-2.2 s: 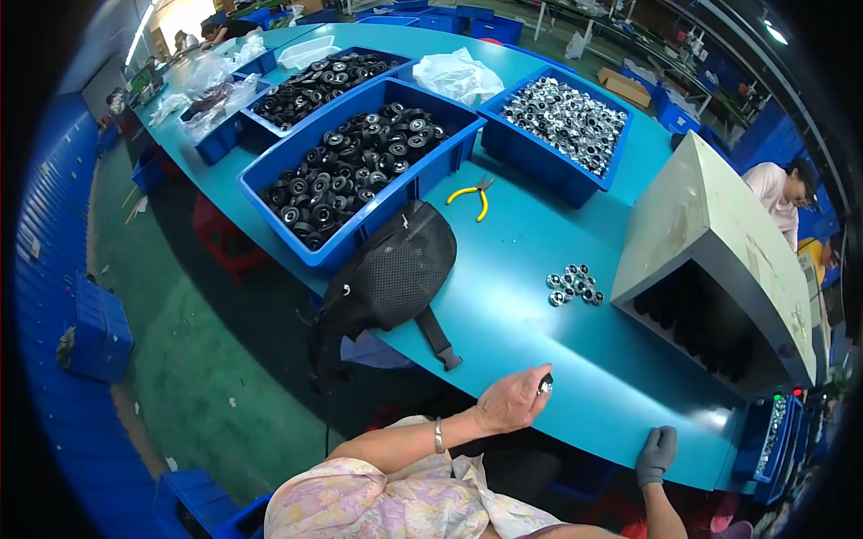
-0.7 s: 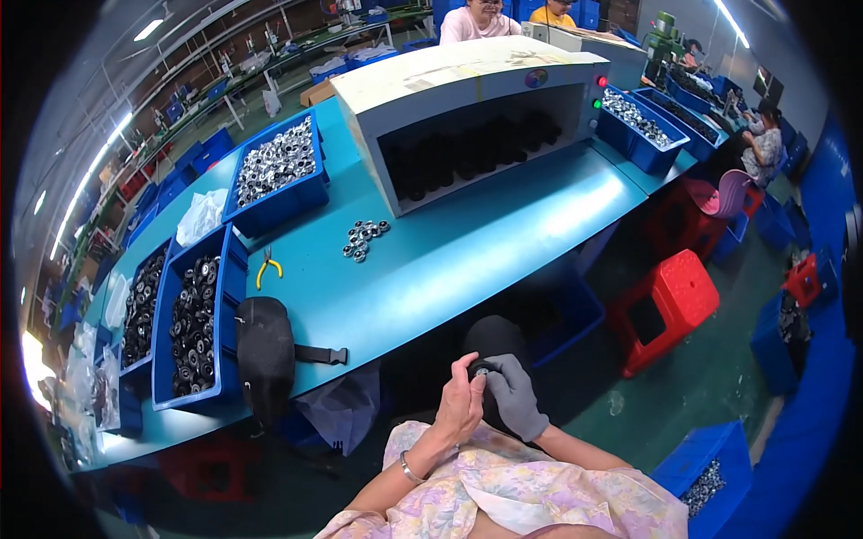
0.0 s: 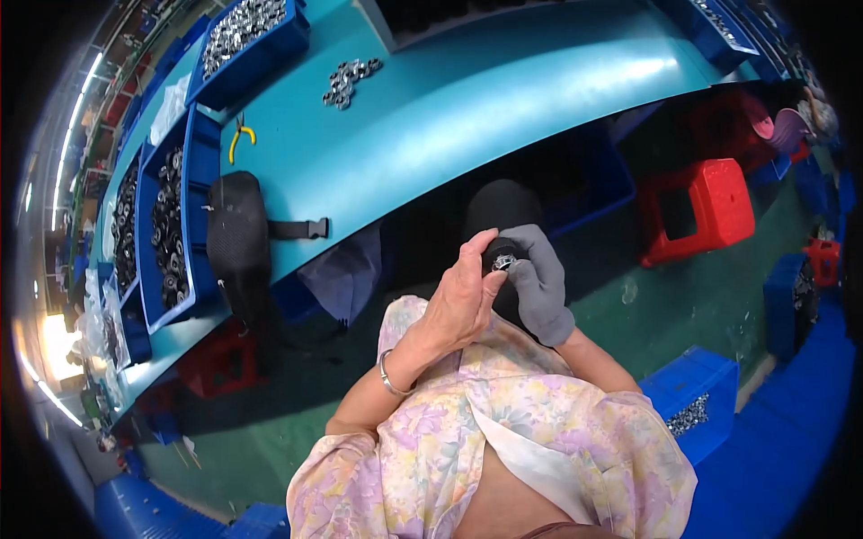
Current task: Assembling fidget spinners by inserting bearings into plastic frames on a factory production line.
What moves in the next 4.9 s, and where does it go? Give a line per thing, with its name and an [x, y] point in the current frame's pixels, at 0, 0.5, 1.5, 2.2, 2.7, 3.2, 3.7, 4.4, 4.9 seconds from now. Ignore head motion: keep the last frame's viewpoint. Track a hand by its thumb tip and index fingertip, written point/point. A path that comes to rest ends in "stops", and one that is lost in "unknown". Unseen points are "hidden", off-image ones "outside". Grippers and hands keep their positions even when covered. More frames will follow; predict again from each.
black toy wheel with chrome hub: [503, 256] [490, 272] [476, 263] [471, 276] [466, 268] [463, 285] [467, 290] [462, 272] [477, 288]
left hand: [502, 272]/[490, 231] [490, 286]/[479, 249] [469, 269]/[474, 253] [463, 276]/[469, 278] [459, 268]/[464, 274] [454, 288]/[451, 274] [451, 281]/[465, 285] [474, 286]/[447, 256] [493, 312]/[476, 268]
right hand: [511, 261]/[504, 246] [492, 285]/[491, 265] [481, 262]/[479, 259] [473, 300]/[464, 247] [471, 286]/[469, 253] [472, 285]/[468, 269] [469, 312]/[458, 273] [480, 290]/[478, 244] [496, 269]/[466, 287]

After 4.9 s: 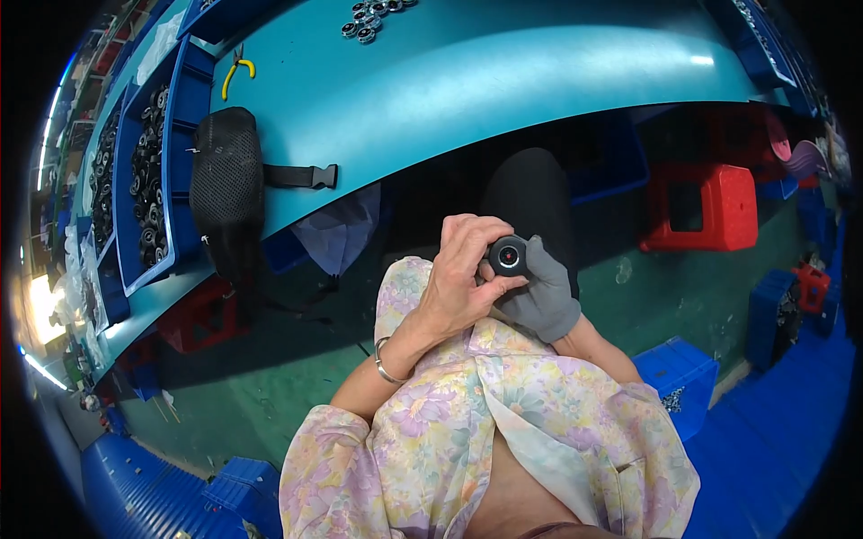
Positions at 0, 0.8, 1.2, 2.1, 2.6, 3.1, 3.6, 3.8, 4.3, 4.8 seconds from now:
black toy wheel with chrome hub: [508, 256] [498, 249] [496, 252] [481, 240] [474, 227] [484, 235] [489, 233] [438, 245] [155, 186] hidden
left hand: [521, 284]/[512, 235] [501, 275]/[484, 234] [488, 258]/[490, 250] [468, 231]/[477, 235] [462, 219]/[467, 210] [460, 217]/[493, 208] [483, 237]/[488, 219] [446, 260]/[434, 226] [173, 194]/[149, 172] [484, 532]/outside
right hand: [530, 237]/[495, 253] [509, 251]/[498, 248] [506, 251]/[499, 255] [493, 230]/[485, 237] [485, 225]/[484, 223] [481, 260]/[485, 213] [534, 236]/[549, 186] [542, 216]/[546, 181] [528, 217]/[531, 192] [519, 225]/[528, 204]

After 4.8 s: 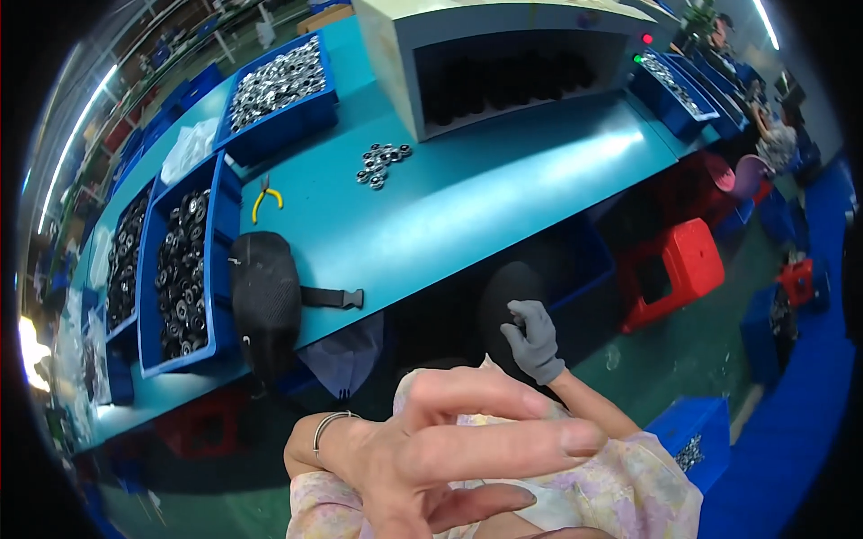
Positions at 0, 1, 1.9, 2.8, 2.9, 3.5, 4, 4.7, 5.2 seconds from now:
left hand: [538, 478]/[494, 534] [532, 385]/[568, 377] [499, 315]/[505, 306] [553, 281]/[561, 272] [549, 279]/[555, 273] [537, 242]/[542, 217] [545, 254]/[552, 229] [543, 250]/[551, 226] [528, 214]/[509, 180]
right hand: [508, 327]/[513, 308] [508, 323]/[516, 307] [544, 327]/[551, 312] [519, 307]/[510, 265] [541, 268]/[538, 232] [576, 95]/[576, 94] [531, 45]/[535, 37] [513, 51]/[519, 43] [534, 151]/[526, 152]

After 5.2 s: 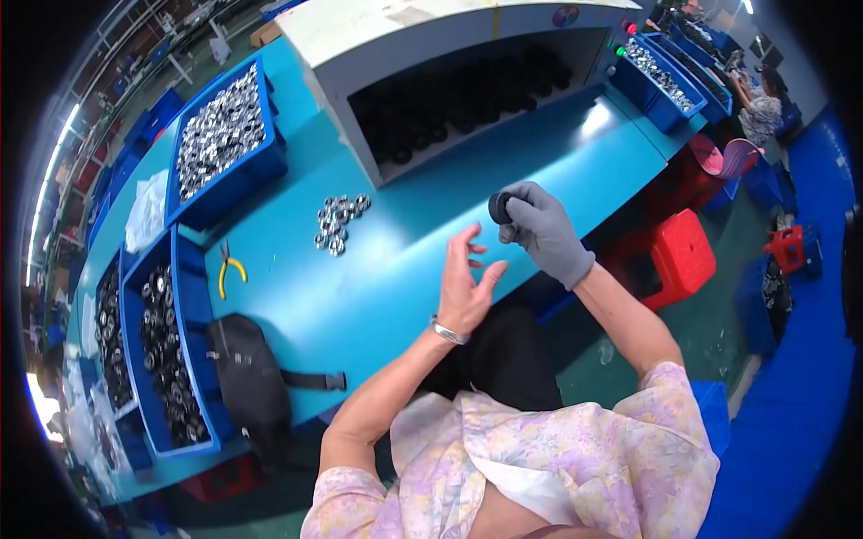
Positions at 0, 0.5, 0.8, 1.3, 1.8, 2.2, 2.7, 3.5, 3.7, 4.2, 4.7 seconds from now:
black rubber tire: [502, 208] [483, 333] [489, 348] [478, 359] [440, 373] [447, 381] [437, 372] [447, 382] [427, 384] [380, 380] [374, 368]
chrome wheel hub: [336, 248] [336, 248] [336, 248] [336, 248] [336, 248] [336, 248] [336, 248] [336, 248] [336, 248] [339, 247] [375, 263]
left hand: [507, 271]/[484, 233] [496, 344]/[490, 310] [508, 368]/[489, 325] [499, 371]/[474, 343] [441, 394]/[447, 357] [428, 387]/[452, 375] [454, 388]/[427, 360] [470, 398]/[439, 367] [449, 400]/[417, 372] [404, 388]/[372, 369] [374, 383]/[366, 346]
right hand: [510, 202]/[502, 201] [492, 323]/[477, 324] [503, 335]/[477, 347] [497, 335]/[465, 358] [462, 387]/[461, 344] [447, 390]/[441, 366] [465, 374]/[459, 336] [461, 379]/[436, 387] [438, 372]/[422, 384] [353, 249]/[340, 236] [388, 260]/[380, 253]

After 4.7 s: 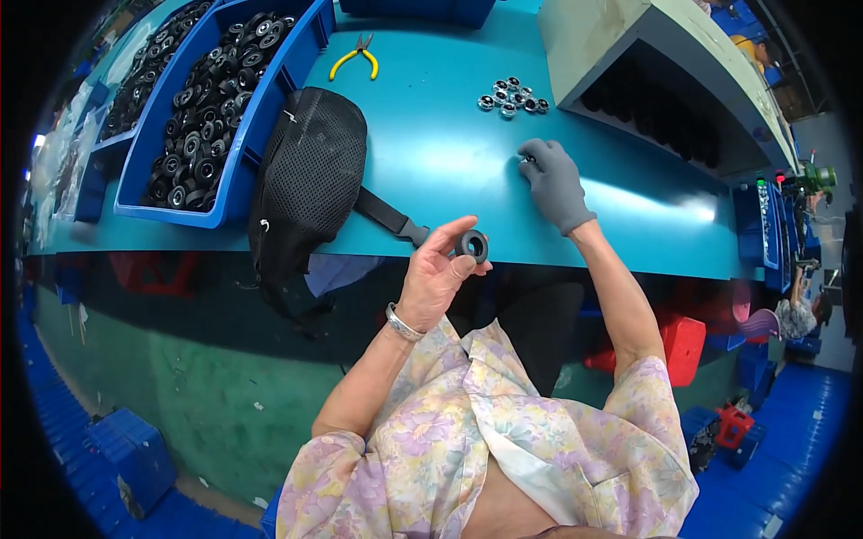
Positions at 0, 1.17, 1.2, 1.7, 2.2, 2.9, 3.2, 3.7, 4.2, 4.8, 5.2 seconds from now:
black rubber tire: [473, 247] [546, 310] [544, 309] [546, 318] [544, 328] [522, 307] [522, 290] [516, 315] [510, 321] [511, 312] [510, 329]
chrome wheel hub: [526, 159] hidden hidden [553, 326] [549, 336] [532, 306] [525, 295] [519, 320] [512, 326] [514, 315] [514, 334]
left hand: [473, 260]/[471, 221] [545, 326]/[546, 295] [543, 324]/[544, 294] [544, 331]/[550, 296] [543, 340]/[545, 304] [514, 309]/[524, 294] [517, 288]/[522, 274] [506, 317]/[507, 305] [500, 321]/[499, 316] [504, 315]/[506, 303] [502, 329]/[510, 317]
right hand: [528, 166]/[526, 155] [543, 329]/[558, 318] [542, 329]/[556, 316] [544, 328]/[544, 307] [540, 338]/[545, 320] [523, 309]/[528, 303] [527, 295]/[525, 288] [519, 323]/[526, 308] [517, 323]/[516, 313] [518, 322]/[522, 306] [516, 335]/[516, 318]

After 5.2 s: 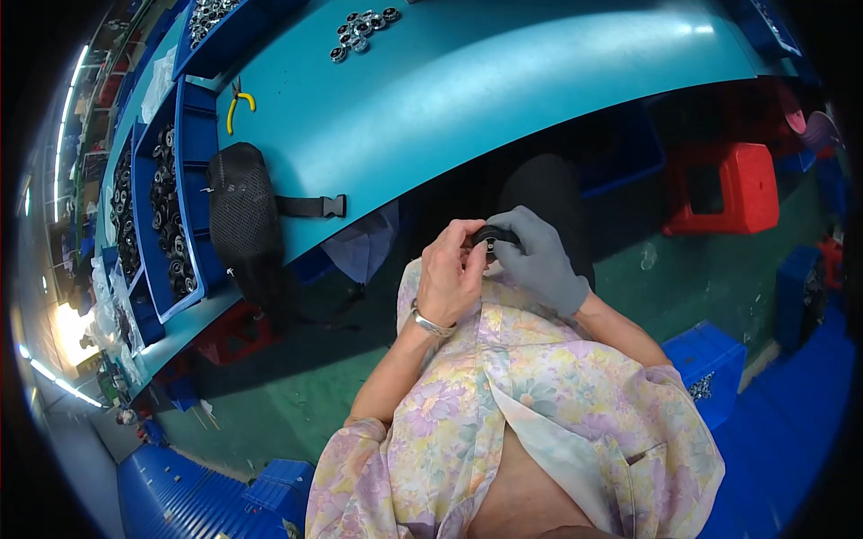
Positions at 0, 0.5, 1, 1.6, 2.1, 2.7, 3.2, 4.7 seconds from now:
left hand: [482, 244]/[486, 228] [481, 232]/[482, 221] [480, 236]/[478, 225] [475, 241]/[481, 234] [462, 245]/[475, 230] [500, 264]/[488, 220] [507, 263]/[484, 222] [460, 241]/[514, 247]
right hand: [500, 245]/[491, 227] [500, 239]/[495, 213] [499, 243]/[493, 212] [495, 257]/[488, 221] [489, 263]/[484, 219] [501, 244]/[494, 234] [504, 240]/[496, 244] [489, 269]/[491, 230]

